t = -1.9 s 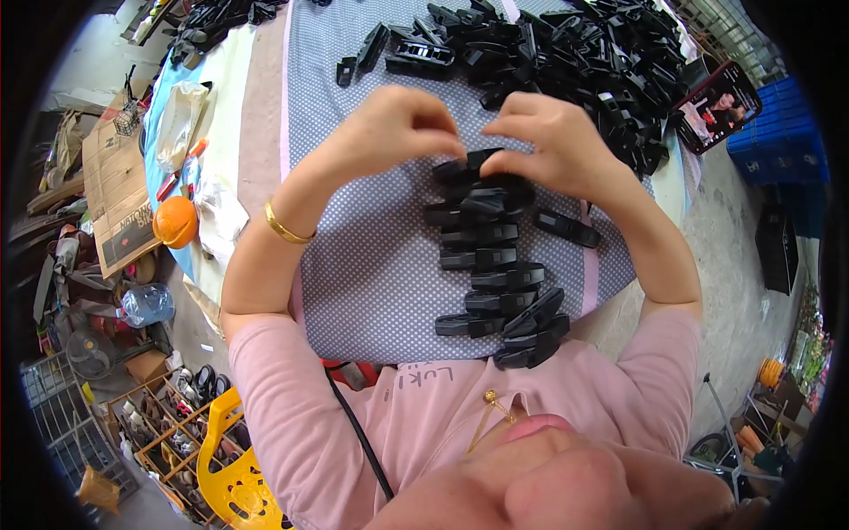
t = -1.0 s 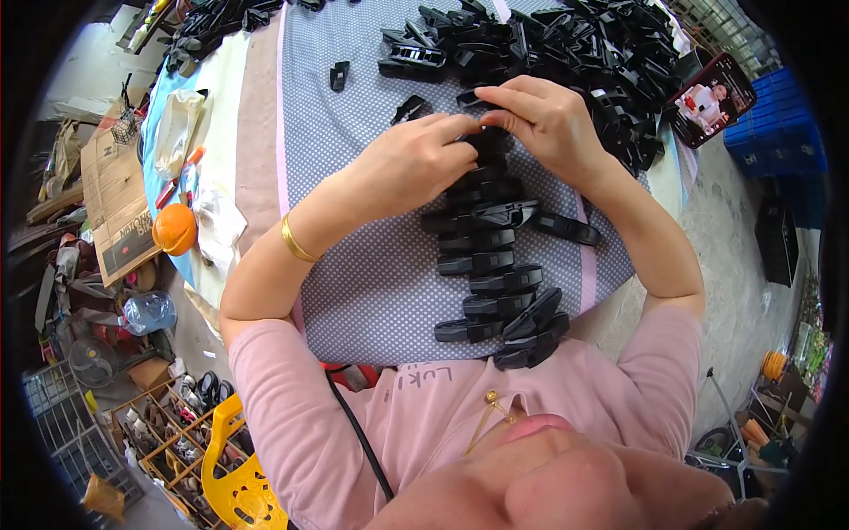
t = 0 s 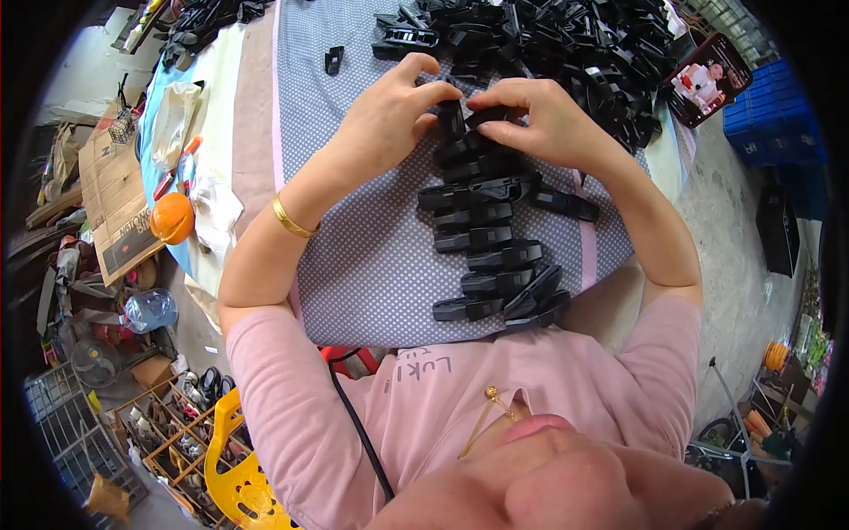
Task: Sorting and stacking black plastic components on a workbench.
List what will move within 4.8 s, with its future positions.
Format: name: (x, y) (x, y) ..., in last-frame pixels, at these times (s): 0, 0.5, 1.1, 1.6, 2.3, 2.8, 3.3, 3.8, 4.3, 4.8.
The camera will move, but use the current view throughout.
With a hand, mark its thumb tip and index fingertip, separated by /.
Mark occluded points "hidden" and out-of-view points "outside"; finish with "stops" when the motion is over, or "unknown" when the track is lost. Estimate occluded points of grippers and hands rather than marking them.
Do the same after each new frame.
row of black plastic clips: (488, 236) (488, 236) (489, 239) (532, 302) hidden hidden hidden hidden hidden hidden
black plastic clip: (454, 119) (463, 119) (466, 134) hidden hidden hidden hidden hidden hidden hidden
bunch of black plastic parts: hidden hidden hidden hidden hidden outside outside outside (438, 10) (448, 32)
left hand: (432, 119)/(449, 94) (436, 132)/(427, 111) (448, 154)/(442, 115) (489, 320)/(522, 255) (381, 55)/(352, 24) (407, 68)/(383, 43) outside outside outside outside
right hand: (485, 129)/(468, 100) (494, 116)/(478, 94) (466, 120)/(466, 115) (550, 259)/(538, 249) (602, 55)/(613, 20) outside outside outside outside (549, 47)/(553, 13)

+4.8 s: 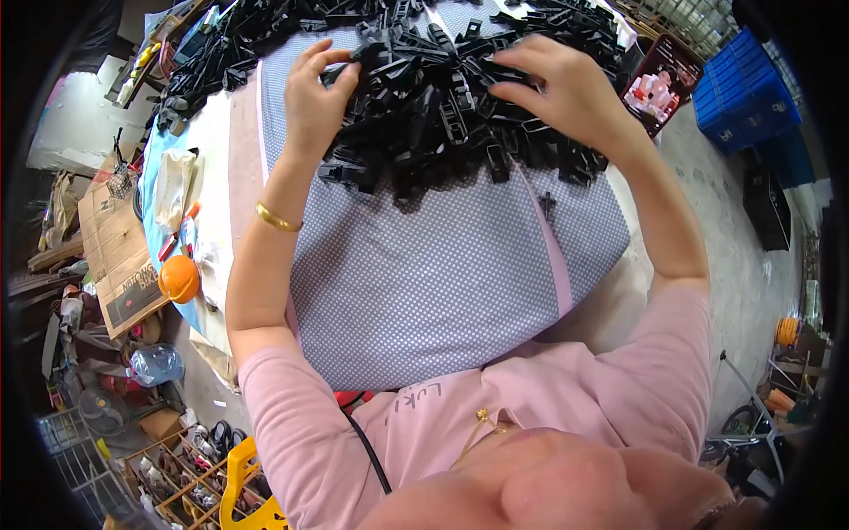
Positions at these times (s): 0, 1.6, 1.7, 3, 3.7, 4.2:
black plastic clip: hidden (490, 231) (490, 230) (491, 237) (500, 300) (500, 300)
black plastic clip: hidden hidden hidden hidden (389, 136) (497, 239)
left hand: (356, 66)/(348, 54) (475, 243)/(476, 222) (474, 243)/(477, 221) (479, 248)/(476, 232) (394, 140)/(391, 119) (478, 273)/(491, 263)
right hand: (500, 95)/(500, 60) (541, 191)/(538, 166) (543, 191)/(541, 165) (511, 248)/(508, 225) (502, 198)/(499, 175) (534, 240)/(522, 216)

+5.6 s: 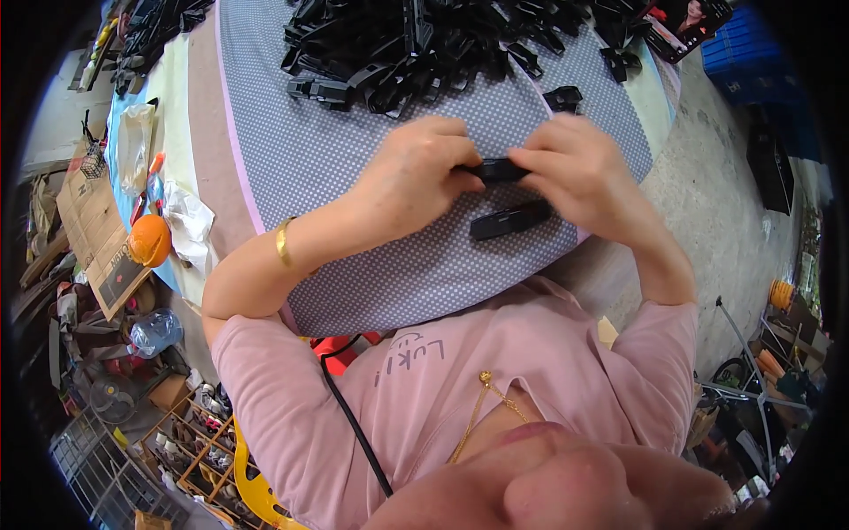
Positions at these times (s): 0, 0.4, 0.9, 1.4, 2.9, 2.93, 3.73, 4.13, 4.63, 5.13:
black plastic clip: (494, 170) (486, 271) stops
black plastic clip: hidden hidden (477, 94) (476, 121) (499, 246) stops
black plastic clip: hidden hidden hidden hidden (359, 82) (377, 86) (456, 146) (468, 160) (483, 201) (499, 223)
left hand: (468, 179)/(459, 163) (463, 100)/(468, 45) (458, 102)/(460, 83) (456, 137)/(460, 110) (354, 100)/(350, 77) (372, 108)/(368, 84) (445, 150)/(451, 125) (450, 165)/(443, 147) (457, 166)/(451, 136) (349, 41)/outside
right hand: (530, 183)/(516, 154) (560, 123)/(555, 92) (557, 109)/(546, 84) (516, 135)/(513, 104) (516, 139)/(510, 125) (515, 138)/(510, 123) (529, 188)/(520, 157) (523, 171)/(516, 143) (521, 197)/(509, 169) (491, 111)/(471, 81)

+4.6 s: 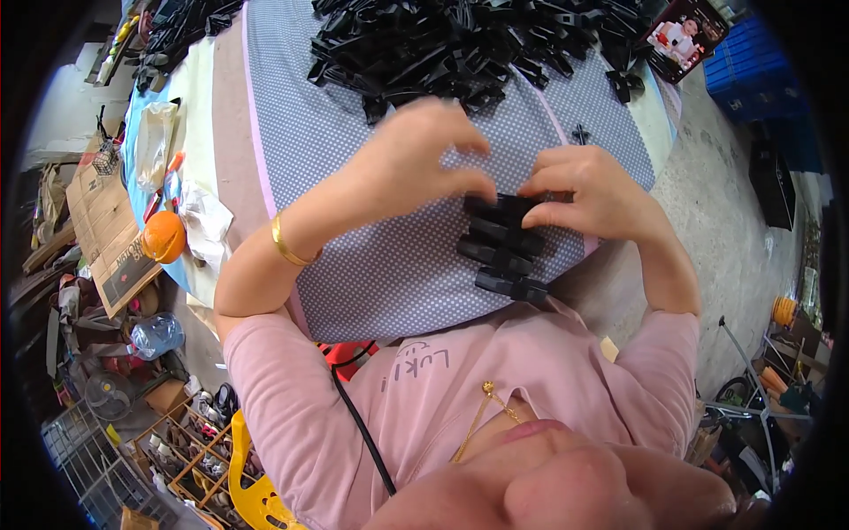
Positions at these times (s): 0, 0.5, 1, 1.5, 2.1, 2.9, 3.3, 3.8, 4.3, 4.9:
black plastic clip: (501, 208) (516, 250) stops
black plastic clip: hidden hidden (503, 150) (508, 175) (505, 168) (510, 211) (517, 226) stops
black plastic clip: hidden hidden hidden hidden hidden hidden (391, 77) (492, 110) (492, 142) (503, 161)
left hand: (475, 179)/(470, 150) (375, 55)/(370, 4) (481, 188)/(492, 176) (488, 193)/(501, 148) (489, 192)/(484, 165) (464, 134)/(454, 116) (395, 76)/(394, 61) (457, 145)/(468, 129) (480, 190)/(495, 166) (486, 185)/(482, 160)
right hand: (534, 211)/(522, 183) (507, 129)/(489, 100) (555, 163)/(550, 134) (544, 174)/(538, 146) (540, 183)/(533, 153) (536, 208)/(525, 184) (477, 118)/(465, 101) (538, 135)/(527, 110) (548, 180)/(535, 153) (531, 179)/(523, 147)

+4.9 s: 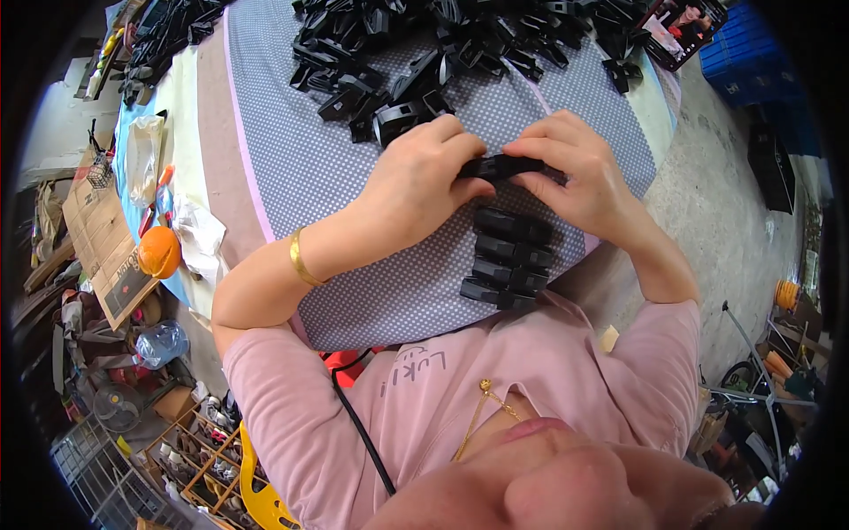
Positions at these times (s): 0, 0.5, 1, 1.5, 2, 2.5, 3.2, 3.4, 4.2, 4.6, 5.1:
black plastic clip: (494, 167) (495, 179) (497, 212) stops
black plastic clip: hidden hidden (389, 87) (473, 114) (488, 161) (498, 181) (498, 189) stops
black plastic clip: hidden hidden hidden hidden hidden hidden (361, 79) (358, 58) (430, 191) (412, 157) (412, 166)
left hand: (478, 187)/(473, 161) (476, 189)/(468, 174) (410, 83)/(391, 69) (449, 135)/(446, 108) (466, 174)/(462, 153) (475, 180)/(468, 166) (343, 88)/(350, 66) (345, 71)/(351, 53) (436, 233)/(441, 197) (411, 192)/(419, 173) (398, 187)/(388, 163)
right hand: (525, 179)/(515, 146) (523, 185)/(514, 159) (467, 160)/(469, 124) (520, 118)/(503, 84) (541, 173)/(527, 143) (521, 185)/(508, 160) (447, 106)/(441, 88) (450, 88)/(445, 72) (460, 135)/(437, 133) (465, 140)/(440, 122) (460, 149)/(436, 128)

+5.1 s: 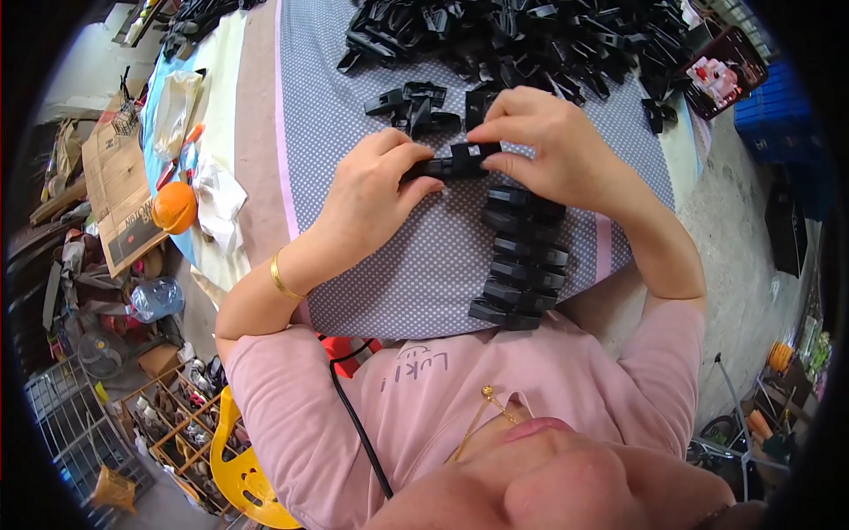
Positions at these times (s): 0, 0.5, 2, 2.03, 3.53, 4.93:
black plastic clip: (443, 167) (457, 175) (500, 217) stops
black plastic clip: hidden hidden (448, 175) (448, 175) (479, 202) (479, 202)
black plastic clip: hidden hidden hidden hidden (370, 55) (428, 115)
left hand: (428, 186)/(423, 160) (443, 191)/(435, 171) (436, 189)/(427, 163) (434, 189)/(425, 165) (366, 63)/(372, 28) (416, 133)/(419, 103)
right hand: (495, 159)/(476, 135) (484, 184)/(472, 160) (492, 182)/(475, 151) (495, 181)/(478, 152) (482, 71)/(458, 60) (491, 103)/(478, 78)

